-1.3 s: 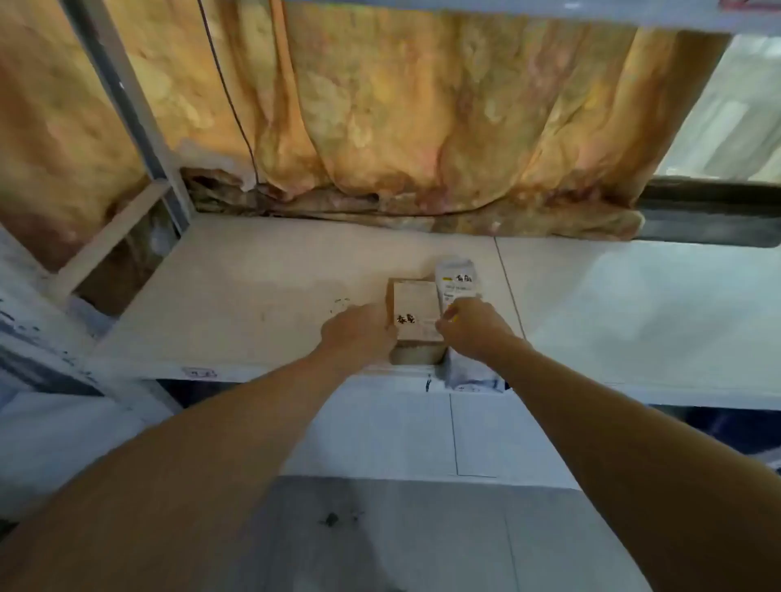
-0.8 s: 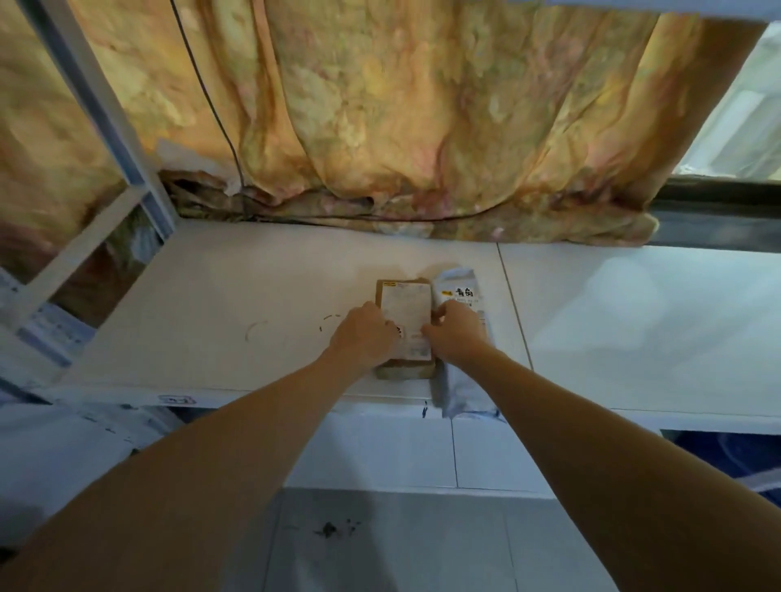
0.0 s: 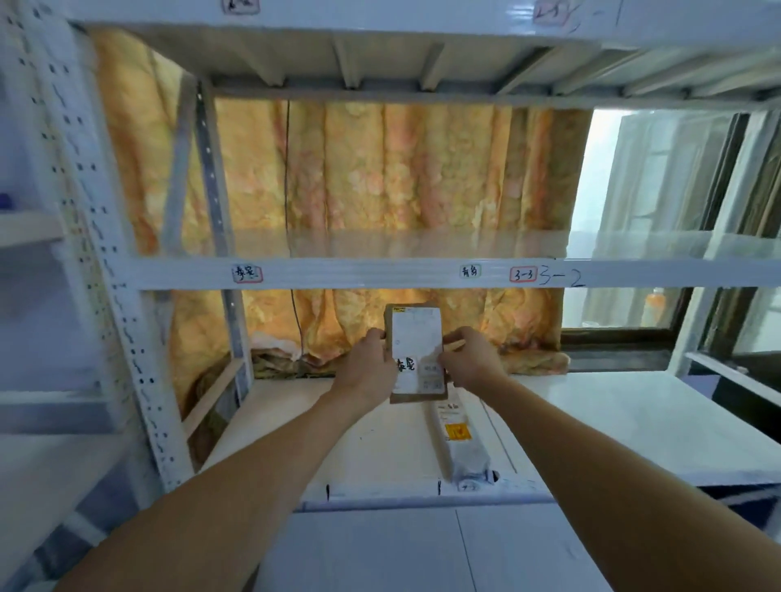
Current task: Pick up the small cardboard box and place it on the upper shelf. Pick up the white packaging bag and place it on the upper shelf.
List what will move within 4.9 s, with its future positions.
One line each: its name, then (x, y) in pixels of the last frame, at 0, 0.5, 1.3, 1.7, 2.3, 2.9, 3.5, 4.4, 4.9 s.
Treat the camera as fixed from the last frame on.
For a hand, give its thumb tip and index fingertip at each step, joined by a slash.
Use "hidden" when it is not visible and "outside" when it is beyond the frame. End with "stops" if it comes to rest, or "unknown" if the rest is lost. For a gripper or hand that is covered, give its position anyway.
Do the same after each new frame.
small cardboard box: (416, 353) (436, 328) (266, 232) (273, 238) (267, 234) stops
white packaging bag with yellow sticker: (460, 438) (460, 438) (460, 438) (460, 438) (460, 438) (460, 438) (454, 446) (488, 398) (495, 380)
left hand: (387, 350)/(389, 335) (410, 326)/(409, 309) (226, 213)/(245, 218) (243, 216)/(250, 217) (363, 258)/(371, 258) (443, 425)/(434, 427) (449, 447)/(452, 452) (486, 420)/(466, 413) (485, 417)/(473, 396)
right hand: (441, 357)/(440, 344) (462, 334)/(466, 320) (271, 217)/(282, 212) (277, 225)/(283, 219) (370, 253)/(367, 255) (489, 439)/(498, 437) (477, 455)/(472, 455) (507, 408)/(521, 409) (515, 397)/(530, 393)

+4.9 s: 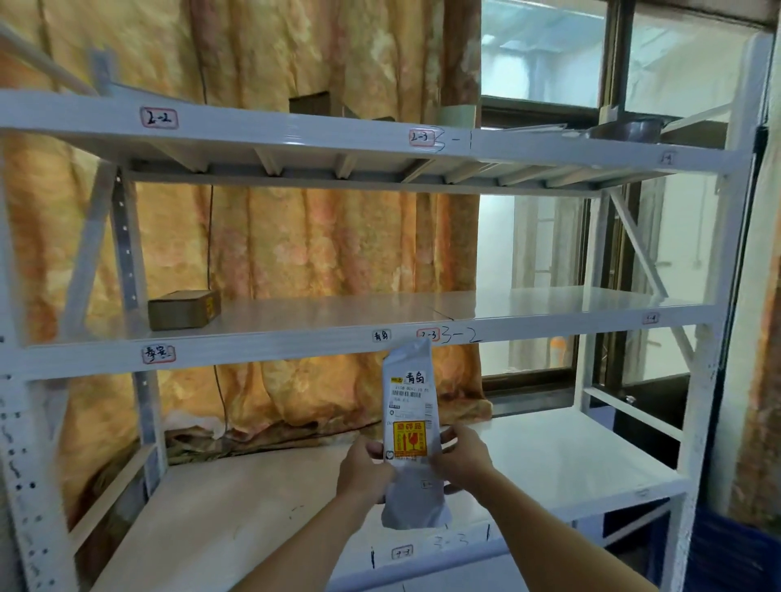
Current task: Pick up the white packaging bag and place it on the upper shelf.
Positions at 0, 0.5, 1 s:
white packaging bag with yellow sticker: (411, 436) (395, 317) (374, 286)
left hand: (398, 474)/(387, 454) (377, 355)/(370, 339) (362, 277)/(369, 282)
right hand: (424, 450)/(438, 445) (411, 344)/(417, 330) (389, 281)/(389, 282)

